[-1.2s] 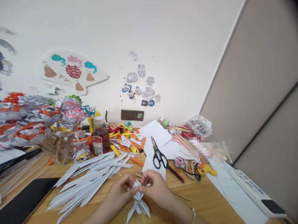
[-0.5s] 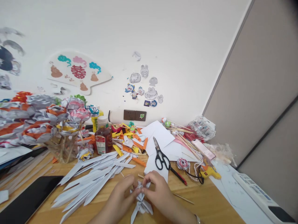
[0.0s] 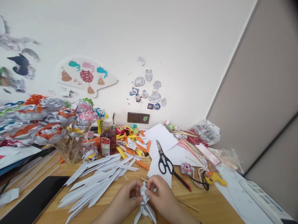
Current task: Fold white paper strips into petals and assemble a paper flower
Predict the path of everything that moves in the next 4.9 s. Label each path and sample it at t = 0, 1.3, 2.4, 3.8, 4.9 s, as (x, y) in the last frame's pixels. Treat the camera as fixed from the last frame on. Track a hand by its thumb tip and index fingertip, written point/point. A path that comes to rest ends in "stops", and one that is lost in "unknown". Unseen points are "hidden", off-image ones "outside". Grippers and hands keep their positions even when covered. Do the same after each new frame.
white folded paper flower: (145, 202) (146, 206) (142, 207) (135, 208) (135, 199)
left hand: (142, 201)/(142, 195) (142, 199)/(143, 205) (139, 194)/(143, 193) (140, 184)/(137, 191) (138, 178)/(136, 185)
right hand: (150, 193)/(148, 191) (152, 199)/(147, 200) (149, 199)/(144, 202) (142, 203)/(133, 204) (151, 190)/(143, 187)

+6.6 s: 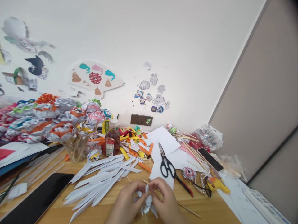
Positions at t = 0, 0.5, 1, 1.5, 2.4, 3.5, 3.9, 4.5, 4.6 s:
white folded paper flower: (148, 200) (146, 199) (146, 197) (147, 203) (140, 213) outside (136, 221) (140, 217) (139, 216)
left hand: (146, 193)/(147, 192) (145, 191)/(145, 189) (145, 193)/(148, 193) (147, 194)/(145, 193) (140, 200)/(140, 199) (145, 203)/(143, 203) (146, 199)/(139, 199) (142, 197)/(140, 194) (138, 199)/(138, 198)
right hand: (153, 194)/(149, 191) (152, 193)/(150, 190) (154, 191)/(151, 192) (149, 195)/(151, 193) (143, 209)/(145, 200) (139, 215)/(137, 212) (140, 211)/(132, 212) (145, 207)/(138, 206) (146, 207)/(139, 204)

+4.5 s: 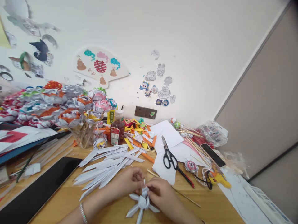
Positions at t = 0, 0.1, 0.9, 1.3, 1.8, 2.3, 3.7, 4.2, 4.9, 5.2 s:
white folded paper flower: (143, 202) (142, 201) (144, 202) (144, 204) (142, 201) (139, 198) (141, 171) (141, 174) (141, 177) (142, 179)
smartphone in pink case: (213, 155) (213, 155) (213, 155) (213, 155) (213, 155) (213, 155) hidden (210, 149) (200, 177) (203, 182)
left hand: (145, 184)/(143, 182) (142, 186)/(141, 184) (145, 192)/(143, 197) (142, 193)/(141, 198) (149, 183)/(144, 183) (148, 180)/(142, 180) (142, 162)/(139, 165) unknown

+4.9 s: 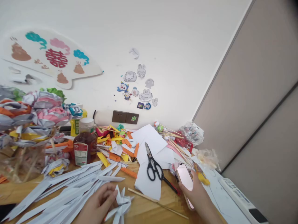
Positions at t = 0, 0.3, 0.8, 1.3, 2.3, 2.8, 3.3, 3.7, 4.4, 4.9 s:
smartphone in pink case: (186, 184) (189, 190) (189, 190) (189, 190) (189, 190) (189, 190) (189, 190) (188, 191) (188, 189) (187, 189)
right hand: (182, 182)/(189, 170) (194, 204)/(192, 176) (196, 181)/(191, 174) (195, 186)/(187, 180) (194, 187)/(187, 180) (197, 186)/(190, 180) (194, 186)/(190, 178) (189, 189)/(189, 173) (190, 181)/(186, 169) (185, 181)/(180, 169)

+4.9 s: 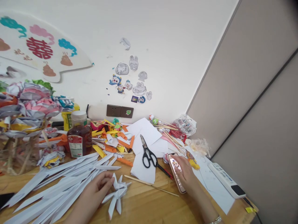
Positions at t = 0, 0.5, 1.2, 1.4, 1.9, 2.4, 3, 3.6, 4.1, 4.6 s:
right hand: (176, 166)/(172, 156) (183, 165)/(180, 157) (180, 170)/(174, 164) (181, 168)/(177, 160) (184, 166)/(184, 157) (182, 174)/(183, 158) (184, 180)/(183, 158) (181, 171)/(181, 157) (172, 164)/(174, 155) (173, 164)/(177, 152)

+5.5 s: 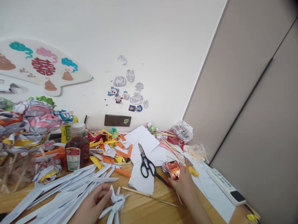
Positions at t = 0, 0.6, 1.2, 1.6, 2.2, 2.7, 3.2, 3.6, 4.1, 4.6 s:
white folded paper flower: (116, 205) (115, 205) (113, 192) (122, 186) (121, 191) (123, 196) (124, 208) (117, 210) stops
smartphone in pink case: (176, 179) (206, 175) (208, 178) stops
left hand: (117, 190)/(114, 194) (114, 188)/(112, 192) (106, 184)/(104, 186) (113, 193)/(109, 195) (113, 190)/(110, 187) (115, 196)/(112, 186) (124, 199)/(121, 200) (121, 195)/(114, 203) (118, 199)/(117, 197) (119, 203)/(114, 203)
right hand: (172, 176)/(179, 163) (198, 168)/(205, 163) (154, 168)/(152, 163) (129, 177)/(125, 182) (128, 182)/(125, 180) (129, 184)/(125, 177) (122, 195)/(119, 193) (123, 193)/(116, 194) (120, 198)/(119, 198) (122, 198)/(120, 201)

